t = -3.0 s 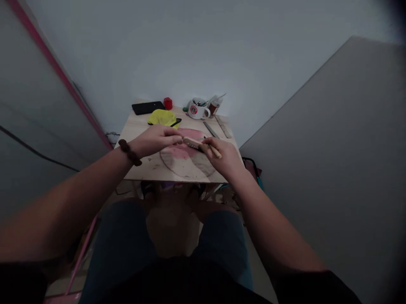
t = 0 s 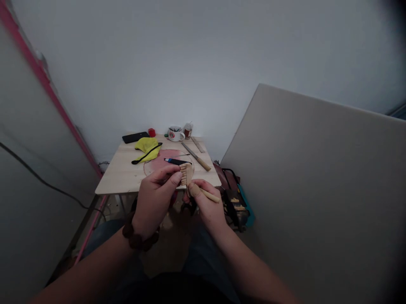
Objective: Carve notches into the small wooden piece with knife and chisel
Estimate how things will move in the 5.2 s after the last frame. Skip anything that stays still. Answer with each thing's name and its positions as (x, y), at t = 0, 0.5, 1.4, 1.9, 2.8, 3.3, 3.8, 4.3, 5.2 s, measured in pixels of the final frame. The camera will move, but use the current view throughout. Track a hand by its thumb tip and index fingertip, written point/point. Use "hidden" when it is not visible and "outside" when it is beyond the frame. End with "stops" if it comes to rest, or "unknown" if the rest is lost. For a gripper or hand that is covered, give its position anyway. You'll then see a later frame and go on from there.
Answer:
small notched wooden comb piece: (185, 177) (171, 171) (174, 183) (180, 190) (185, 191) (184, 194) (184, 190) (185, 195) (187, 203)
wooden-handled carving chisel: (207, 194) (201, 192) (194, 205) (200, 211) (207, 215) (205, 213) (220, 211) (224, 211) (214, 231)
left hand: (182, 172)/(183, 170) (176, 170)/(180, 185) (180, 185)/(173, 209) (188, 193)/(188, 212) (187, 195)/(184, 213) (192, 198)/(191, 213) (195, 190)/(186, 208) (200, 196)/(190, 218) (203, 211)/(200, 218)
right hand: (188, 183)/(187, 187) (191, 197)/(190, 176) (190, 207)/(185, 193) (196, 211)/(193, 201) (209, 223)/(197, 206) (210, 224)/(195, 207) (221, 216)/(212, 204) (224, 214)/(216, 203) (223, 247)/(202, 222)

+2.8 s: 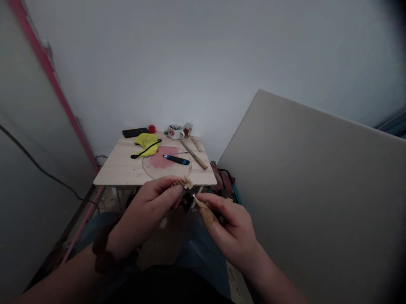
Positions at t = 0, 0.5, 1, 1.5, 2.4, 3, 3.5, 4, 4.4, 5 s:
small notched wooden comb piece: (183, 183) (182, 186) (183, 182) (184, 186) (185, 194) (191, 198) (199, 199) (192, 195) (192, 196) (190, 190)
wooden-handled carving chisel: (202, 206) (200, 205) (214, 204) (218, 204) (208, 219) (211, 222) (212, 221) (214, 215) stops
left hand: (186, 186)/(182, 203) (189, 190)/(187, 204) (193, 182)/(183, 199) (198, 188)/(187, 207) (199, 201)/(196, 208) (205, 203)/(199, 217) (204, 201)/(194, 225) (206, 200)/(203, 214) (204, 200)/(203, 216) (199, 195)/(194, 205)
right hand: (203, 214)/(194, 198) (204, 215)/(192, 198) (215, 208)/(208, 197) (218, 206)/(212, 197) (215, 235)/(197, 210) (218, 236)/(201, 214) (215, 231)/(200, 207) (218, 226)/(206, 208) (219, 226)/(207, 213) (217, 222)/(207, 212)

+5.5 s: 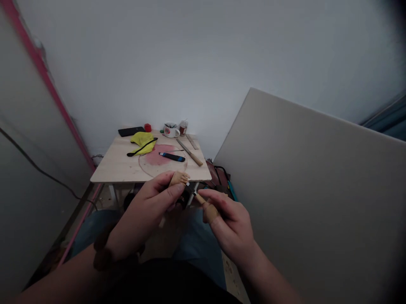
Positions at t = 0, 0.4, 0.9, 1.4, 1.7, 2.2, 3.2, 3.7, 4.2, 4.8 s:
small notched wooden comb piece: (180, 179) (180, 181) (179, 181) (181, 184) (181, 183) (188, 187) (174, 178) (176, 182) (177, 183) (180, 186)
wooden-handled carving chisel: (202, 201) (204, 201) (206, 200) (206, 202) (206, 201) (202, 203) (244, 228) (222, 212) (221, 211) (224, 215)
left hand: (187, 183)/(184, 194) (185, 186)/(181, 202) (185, 185)/(183, 204) (187, 189)/(182, 207) (188, 187)/(182, 207) (192, 194)/(185, 211) (180, 179)/(176, 202) (183, 186)/(184, 195) (183, 186)/(184, 195) (185, 190)/(186, 203)
right hand: (206, 207)/(196, 194) (206, 209)/(192, 195) (210, 206)/(194, 193) (210, 207)/(193, 194) (212, 208)/(194, 191) (209, 210)/(190, 193) (222, 209)/(212, 204) (200, 200)/(195, 191) (201, 198)/(195, 191) (207, 201)/(198, 194)

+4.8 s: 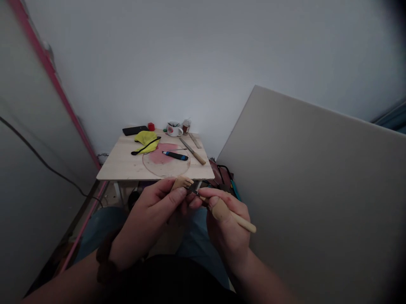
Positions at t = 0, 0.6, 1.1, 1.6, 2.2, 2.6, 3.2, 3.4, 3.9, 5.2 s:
left hand: (188, 187)/(189, 200) (192, 188)/(194, 199) (195, 191)/(197, 204) (190, 188)/(189, 203) (189, 190)/(191, 201) (192, 192)/(193, 203) (196, 193)/(194, 207) (195, 191)/(194, 205) (190, 188)/(186, 202) (194, 191)/(194, 200)
right hand: (209, 198)/(201, 191) (211, 200)/(204, 193) (210, 204)/(203, 197) (211, 202)/(200, 197) (212, 203)/(201, 198) (209, 202)/(202, 196) (210, 205)/(202, 200) (207, 202)/(199, 198) (215, 203)/(203, 193) (218, 206)/(206, 196)

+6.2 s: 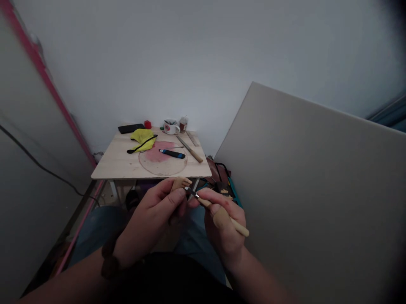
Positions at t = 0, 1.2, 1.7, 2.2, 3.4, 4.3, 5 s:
wooden-handled carving chisel: (219, 214) (220, 207) (219, 212) (219, 209) (220, 208) (220, 215) (229, 216)
left hand: (189, 188)/(189, 199) (182, 180)/(180, 194) (183, 179)/(184, 198) (183, 184)/(178, 203) (186, 188)/(188, 198) (191, 192)/(190, 202) (192, 194)/(192, 205)
right hand: (211, 205)/(200, 194) (210, 200)/(202, 187) (205, 202)/(198, 193) (202, 204)/(198, 193) (203, 208)/(198, 194) (207, 216)/(194, 200) (212, 212)/(202, 203)

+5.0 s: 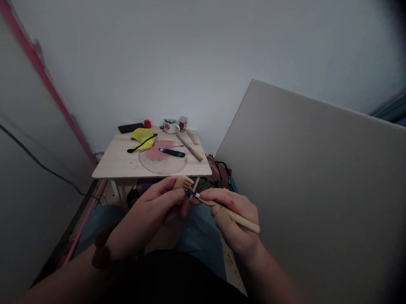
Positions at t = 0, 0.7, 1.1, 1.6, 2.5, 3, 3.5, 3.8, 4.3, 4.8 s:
wooden-handled carving chisel: (225, 211) (226, 214) (228, 216) (225, 216) (228, 217) (228, 217) (224, 217) (226, 215) (221, 213) (217, 217)

